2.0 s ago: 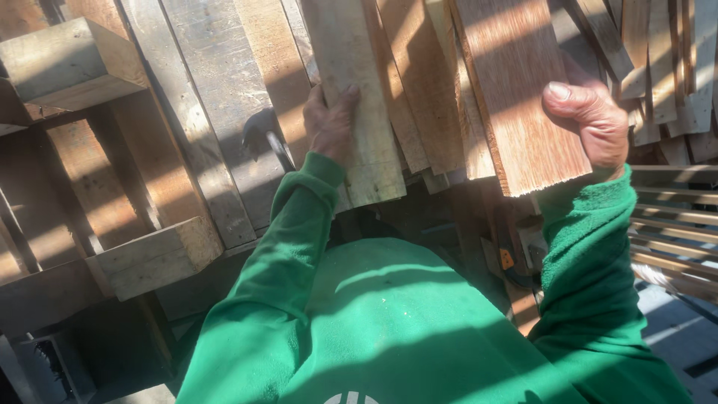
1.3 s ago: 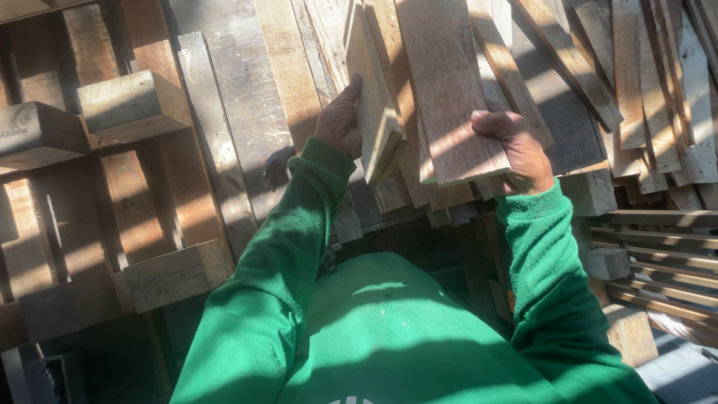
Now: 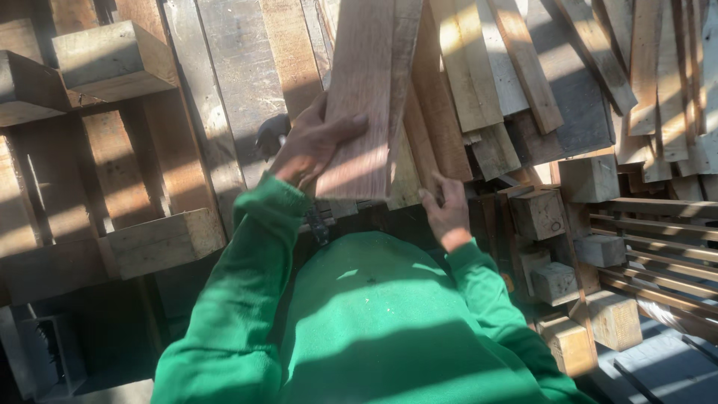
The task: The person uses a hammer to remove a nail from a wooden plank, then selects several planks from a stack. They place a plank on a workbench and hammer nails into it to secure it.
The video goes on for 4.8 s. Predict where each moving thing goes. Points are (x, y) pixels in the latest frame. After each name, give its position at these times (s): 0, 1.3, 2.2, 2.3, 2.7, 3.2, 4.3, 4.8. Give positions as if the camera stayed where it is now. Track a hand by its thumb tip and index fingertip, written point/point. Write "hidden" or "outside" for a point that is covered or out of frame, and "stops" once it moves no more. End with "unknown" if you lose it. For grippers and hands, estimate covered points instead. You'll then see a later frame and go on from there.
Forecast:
reddish-brown plank: (361, 90) (262, 100) (246, 102) (246, 104) (268, 90) (253, 113) (125, 208) (120, 177)
grey-brown plank: (404, 62) (294, 81) (275, 73) (273, 68) (286, 52) (261, 56) (23, 5) outside
tan-brown plank: (420, 123) (398, 100) (371, 80) (365, 84) (120, 141) (50, 157) stops
left hand: (364, 120)/(350, 94) (294, 173)/(291, 166) (262, 164)/(272, 155) (270, 165)/(267, 149) (307, 162)/(302, 143) (265, 162)/(262, 141) (165, 272)/(198, 262) (149, 257)/(182, 248)
right hand: (420, 191)/(432, 172) (428, 201)/(437, 188) (396, 203)/(405, 183) (406, 194)/(412, 170) (266, 168)/(250, 145) (278, 118)/(289, 112) (79, 35)/(86, 30) (83, 31)/(82, 30)

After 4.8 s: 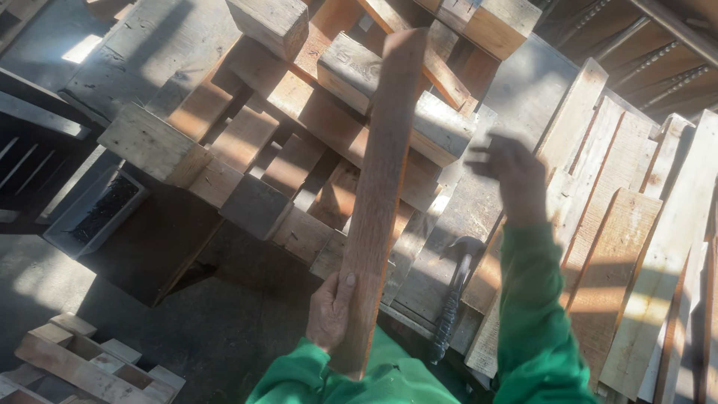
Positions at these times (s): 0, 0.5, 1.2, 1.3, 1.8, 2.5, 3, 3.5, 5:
reddish-brown plank: (379, 202) (456, 268) (275, 252) (277, 240) (284, 206) (287, 199) (268, 185) (257, 187) (248, 183)
claw hammer: (454, 294) (454, 294) (454, 294) (454, 294) (454, 294) (454, 294) (454, 294) (454, 294) (381, 362)
left hand: (350, 277)/(358, 281) (328, 287)/(309, 276) (195, 215)/(162, 223) (196, 191)/(164, 201) (169, 111)/(157, 81) (114, 122)/(120, 122) (96, 120)/(102, 124) (141, 135)/(106, 107) (343, 211)/(327, 213)
right hand: (504, 145)/(492, 135) (636, 262)/(605, 226) (405, 354)/(412, 344) (398, 348)/(408, 339) (365, 278)/(398, 274) (377, 283)/(394, 279) (385, 294)/(391, 280) (381, 294)/(389, 281) (330, 403)/(332, 396)

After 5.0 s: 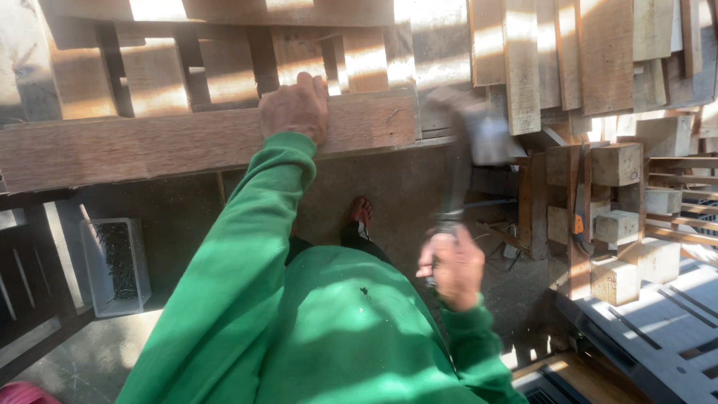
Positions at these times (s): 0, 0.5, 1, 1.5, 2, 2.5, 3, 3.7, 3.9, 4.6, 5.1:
claw hammer: (458, 180) (427, 155) (420, 175) (453, 180) (417, 191) (458, 199) (446, 193) (398, 155) (347, 132) hidden hidden
left hand: (321, 79)/(307, 97) (320, 79)/(308, 90) (315, 75)/(295, 68) (314, 76)/(291, 64) (326, 81)/(302, 61) (370, 151)/(366, 89) (370, 148)/(367, 90) (364, 176)/(324, 129) (317, 259)/(298, 238) (168, 260)/(166, 253) (131, 280)/(125, 277)
right hand: (438, 240)/(434, 236) (428, 203)/(424, 214) (421, 217)/(420, 228) (429, 216)/(423, 219) (415, 232)/(403, 240) (448, 238)/(423, 247) (439, 231)/(417, 249) (400, 224)/(399, 213) (367, 184)/(357, 154) (166, 292)/(149, 282) (120, 262)/(102, 256)

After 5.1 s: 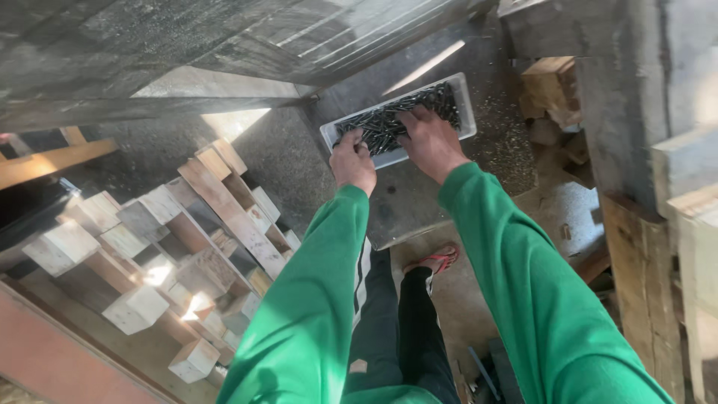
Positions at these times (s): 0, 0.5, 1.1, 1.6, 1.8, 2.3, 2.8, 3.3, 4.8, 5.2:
handful of nails: hidden hidden (393, 127) (367, 138) (365, 140) (366, 146) (373, 141) (362, 157) outside outside
left hand: (362, 143)/(360, 130) (362, 136)/(361, 125) (369, 104)/(397, 115) (343, 119)/(352, 124) (337, 123)/(351, 124) (347, 118)/(359, 124) (352, 120)/(368, 123) (349, 131)/(360, 116) outside outside
right hand: (400, 142)/(401, 115) (392, 143)/(391, 125) (400, 146)/(396, 127) (404, 134)/(398, 122) (388, 139)/(387, 118) (403, 127)/(402, 124) (389, 153)/(388, 139) (410, 115)/(412, 112) outside outside

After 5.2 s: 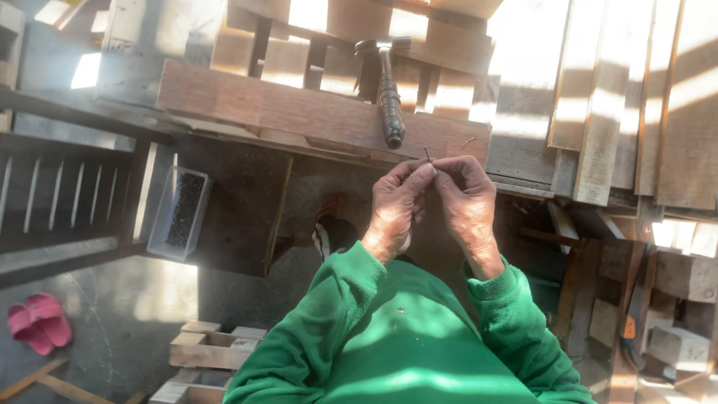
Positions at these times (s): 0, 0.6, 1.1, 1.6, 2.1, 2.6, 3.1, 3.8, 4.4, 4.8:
claw hammer: (388, 90) (389, 76) (565, 186) (474, 216) (500, 203) (494, 195) (504, 185) (688, 283) (561, 232) (520, 216)
handful of nails: (417, 196) (437, 150) (452, 115) (460, 122) (449, 111) (438, 101) (428, 91) (423, 94) (426, 89) (416, 95)
steel nail: (427, 156) (459, 124) (484, 100) (491, 110) (486, 115) (486, 115) (477, 132) stops
left hand: (426, 169)/(431, 167) (350, 95)/(354, 99) (474, 116)/(472, 113) (480, 128)/(478, 124) (480, 134)/(477, 134) (478, 135)/(476, 137) (439, 74)/(440, 75) (441, 76)/(444, 78) (436, 77)/(440, 59) (442, 80)/(442, 83)
right hand: (435, 174)/(436, 170) (376, 80)/(392, 83) (516, 220)/(506, 211) (448, 246)/(446, 252) (467, 237)/(466, 239) (471, 236)/(465, 240) (484, 218)/(476, 224) (641, 286)/(608, 248) (599, 288)/(570, 262) (488, 241)/(480, 241)

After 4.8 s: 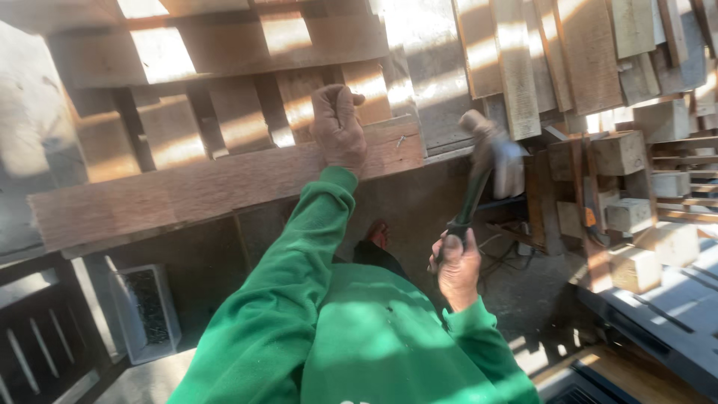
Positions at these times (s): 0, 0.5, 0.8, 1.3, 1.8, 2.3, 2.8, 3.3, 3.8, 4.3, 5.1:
claw hammer: (473, 196) (589, 254) (443, 202) (452, 203) (419, 215) (403, 226) (484, 238) (569, 331) (504, 277) (458, 197) (395, 157)
handful of nails: (328, 124) (318, 144) (308, 154) hidden hidden hidden hidden (294, 135) (295, 134) (296, 134) (301, 129)
steel nail: hidden hidden hidden hidden (351, 137) (373, 148) (372, 160) (372, 160) (372, 160) (372, 160) hidden
left hand: (347, 95)/(349, 96) (305, 105)/(304, 113) (292, 120)/(297, 131) (325, 138)/(330, 144) (353, 148)/(348, 132) (369, 157)/(369, 151) (354, 141)/(359, 140) (303, 117)/(300, 112) (301, 123)/(302, 116) (302, 122)/(300, 110) (314, 121)/(307, 104)
right hand: (455, 232)/(447, 230) (510, 276)/(492, 247) (441, 244)/(428, 250) (436, 240)/(430, 248) (404, 253)/(398, 261) (393, 265)/(389, 271) (447, 300)/(427, 281) outside/(510, 323) (478, 294)/(471, 271) (442, 247)/(436, 234) (448, 190)/(439, 157)

